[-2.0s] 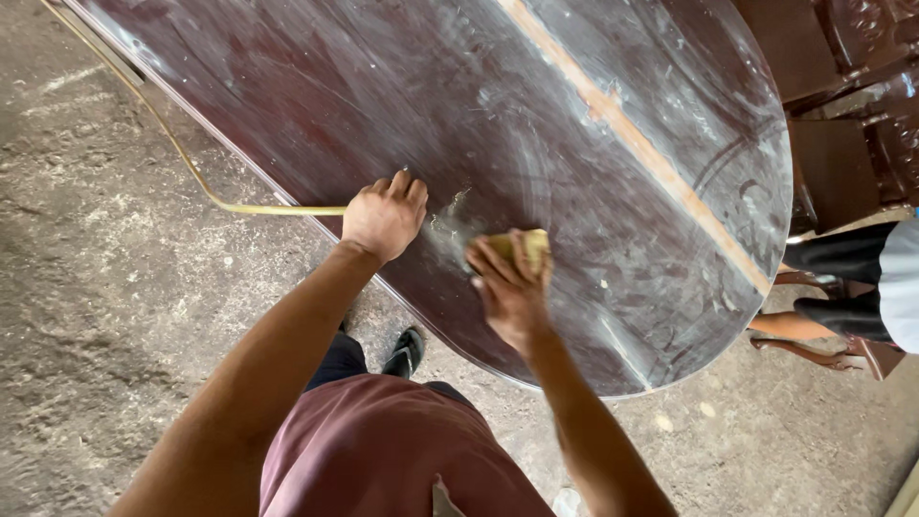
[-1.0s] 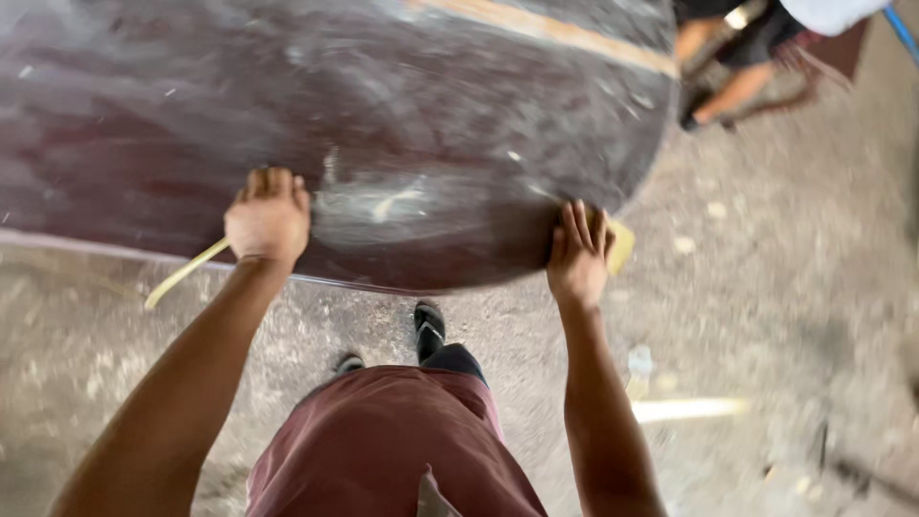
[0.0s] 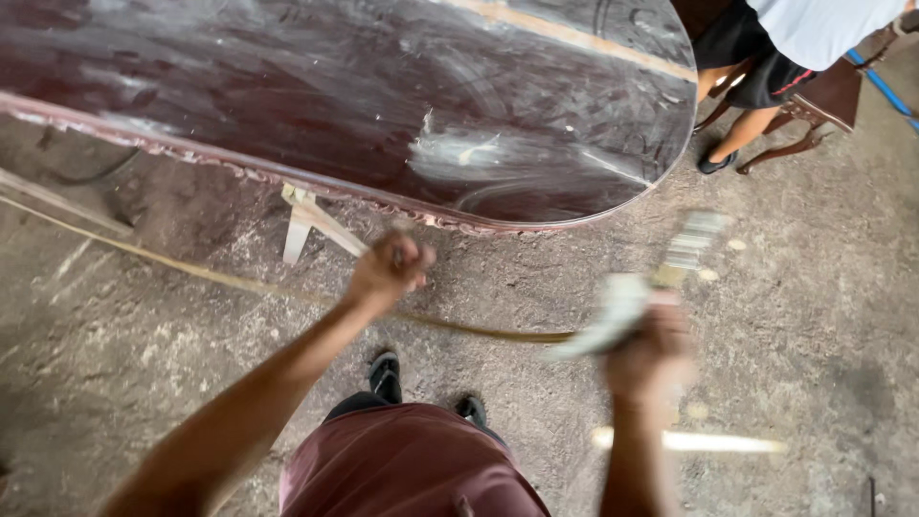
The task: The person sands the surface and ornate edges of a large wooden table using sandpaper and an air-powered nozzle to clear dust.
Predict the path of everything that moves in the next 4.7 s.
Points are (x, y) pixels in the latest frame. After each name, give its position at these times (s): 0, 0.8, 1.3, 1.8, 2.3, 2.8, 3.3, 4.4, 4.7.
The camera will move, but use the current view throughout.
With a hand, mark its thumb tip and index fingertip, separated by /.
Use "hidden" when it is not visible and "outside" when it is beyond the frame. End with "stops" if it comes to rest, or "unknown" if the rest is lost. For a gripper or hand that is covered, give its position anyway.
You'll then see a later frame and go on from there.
yellow folded sandpaper: (615, 313) (556, 382) (434, 401) (438, 389) (475, 343) (518, 279) (603, 167) (546, 164) (533, 160)
metal air nozzle on yellow hose: (692, 244) (597, 289) (462, 303) (496, 299) (530, 253) (517, 188) (476, 177) stops
left hand: (429, 256)/(417, 265) (446, 328)/(453, 329) unknown
right hand: (655, 311)/(633, 301) (575, 348)/(559, 348) (447, 372)/(450, 382) (459, 364)/(459, 371) (496, 319)/(496, 334) (522, 271)/(521, 277) (603, 149)/(611, 145) (544, 185)/(532, 170) (532, 181)/(519, 167)

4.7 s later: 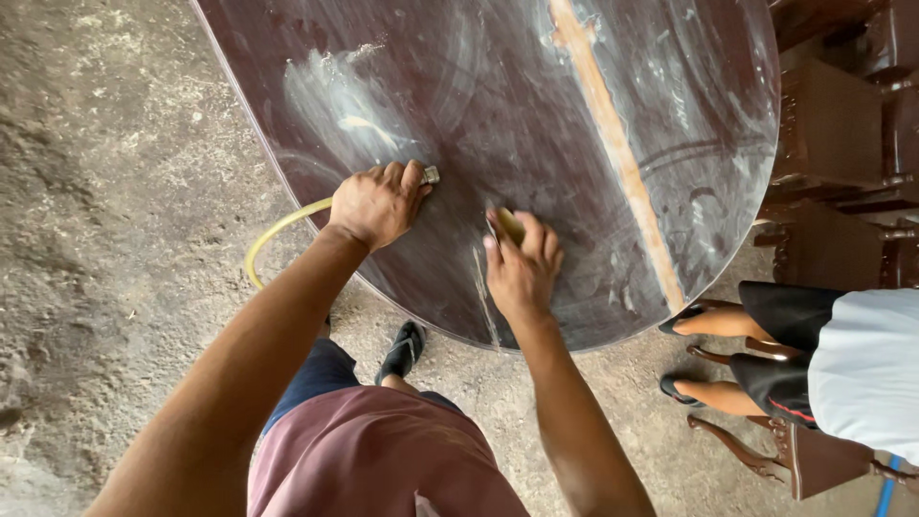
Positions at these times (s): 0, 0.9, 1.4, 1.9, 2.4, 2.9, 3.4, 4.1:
yellow folded sandpaper: (510, 227) (514, 214) (501, 205) (531, 246) (527, 257) (502, 205) (514, 233) (510, 231)
right hand: (487, 245)/(490, 218) (477, 223)/(488, 189) (479, 226)/(483, 198) (480, 248)/(488, 214) (501, 268)/(507, 241) (479, 225)/(484, 198) (488, 242)/(492, 217) (484, 241)/(488, 214)

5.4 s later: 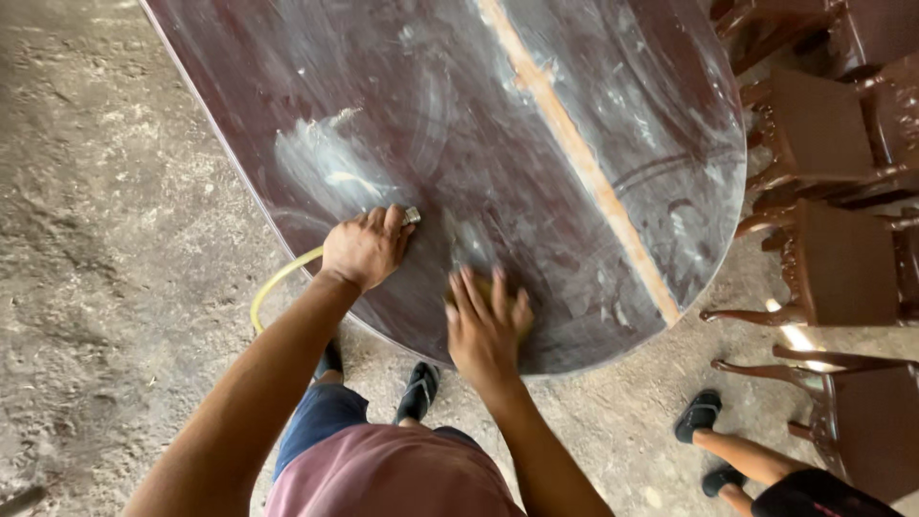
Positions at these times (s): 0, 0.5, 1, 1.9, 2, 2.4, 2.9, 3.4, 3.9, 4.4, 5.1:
yellow folded sandpaper: (492, 302) (569, 361) (483, 301) (494, 286) (494, 272) (474, 244) (493, 267) (507, 278) (484, 293) (551, 361) (498, 337)
left hand: (411, 225)/(393, 217) (408, 218)/(391, 208) (407, 217)/(391, 207) (398, 222)/(381, 215) stops
right hand: (448, 306)/(454, 274) (542, 364)/(536, 343) (447, 322)/(450, 291) (446, 289)/(449, 260) (452, 274)/(454, 246) (448, 263)/(452, 233) (459, 274)/(465, 246) (450, 271)/(453, 241) (440, 304)/(444, 271) (525, 365)/(531, 334) (458, 347)/(461, 319)

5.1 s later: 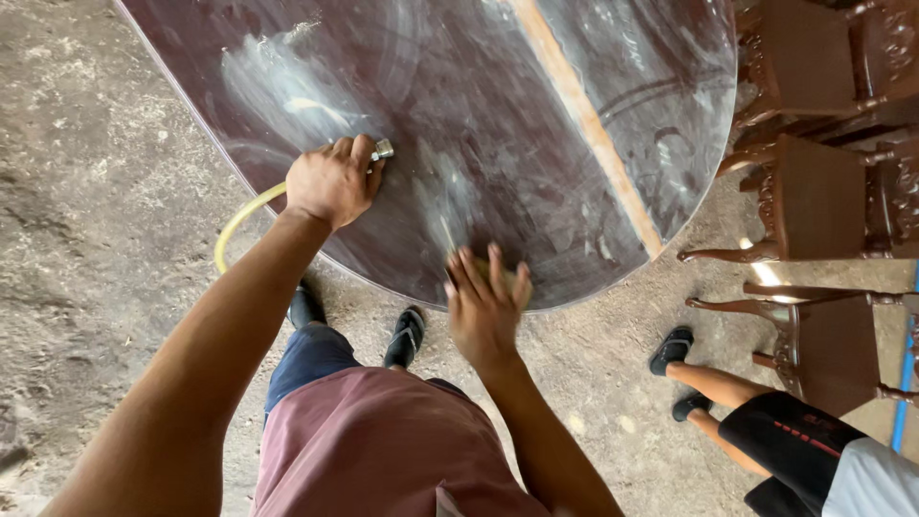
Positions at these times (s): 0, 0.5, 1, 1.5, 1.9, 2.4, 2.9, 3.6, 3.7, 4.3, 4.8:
yellow folded sandpaper: (492, 279) (459, 230) (459, 192) (464, 193) (485, 204) (497, 293) (510, 297) (529, 303) (604, 325) (611, 244) (648, 271)
metal air nozzle on yellow hose: (382, 149) (376, 151) (377, 154) (375, 148) (376, 148) (369, 147) (371, 147) (373, 142) (372, 143) (363, 146) (360, 144)
left hand: (378, 160)/(359, 156) (371, 163)/(352, 159) (373, 165)/(356, 159) (372, 160)/(355, 155) (373, 160)/(356, 155) (367, 159)/(350, 153) (369, 158)/(350, 153) (373, 152)/(353, 146) (372, 151)/(353, 146) (364, 155)/(342, 152) (360, 152)/(339, 149)
right hand: (451, 290)/(454, 262) (422, 248)/(427, 222) (439, 214)/(445, 185) (442, 215)/(444, 183) (429, 204)/(437, 164) (445, 296)/(449, 262) (533, 346)/(534, 318) (482, 315)/(479, 287) (568, 313)/(571, 287) (539, 211)/(559, 187) (621, 220)/(652, 209)

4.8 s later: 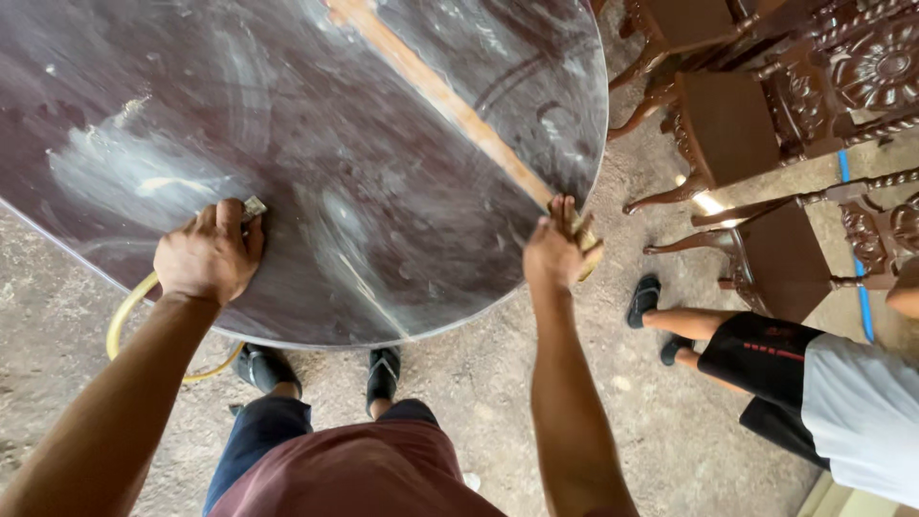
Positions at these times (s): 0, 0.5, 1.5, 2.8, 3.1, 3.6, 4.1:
yellow folded sandpaper: (582, 247) (576, 291) (575, 206) (587, 203) (585, 206) (558, 174) (547, 152)
metal air nozzle on yellow hose: (253, 208) (250, 206) (443, 214) (443, 212) (443, 220) (440, 208) (445, 223)
left hand: (255, 216)/(232, 219) (253, 215)/(227, 217) (452, 221)/(430, 222) (449, 220)/(429, 227) (452, 220)/(430, 229) (454, 221)/(432, 228) (455, 229)/(429, 235)
right hand: (543, 206)/(569, 188) (544, 278)/(550, 255) (539, 232)/(531, 206) (558, 220)/(548, 196) (557, 217)/(546, 193) (541, 196)/(531, 175) (520, 176)/(510, 151)

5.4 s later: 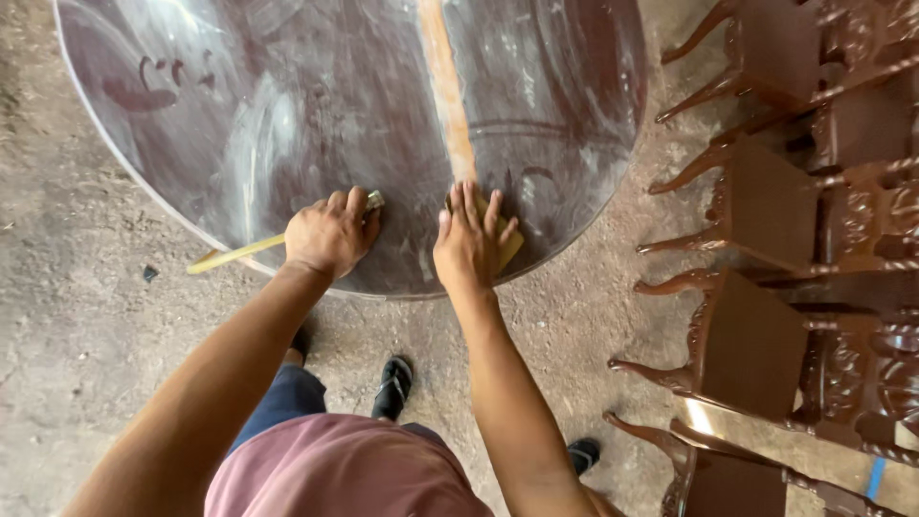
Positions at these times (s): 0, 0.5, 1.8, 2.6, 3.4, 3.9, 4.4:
yellow folded sandpaper: (492, 233) (489, 233) (504, 277) hidden (516, 279) (510, 276) (514, 285)
right hand: (445, 221)/(459, 193) (440, 234)/(454, 203) (463, 278)/(469, 251) (454, 321)/(456, 294) (495, 288)/(506, 281) (496, 288)/(503, 277) (498, 292)/(506, 268)

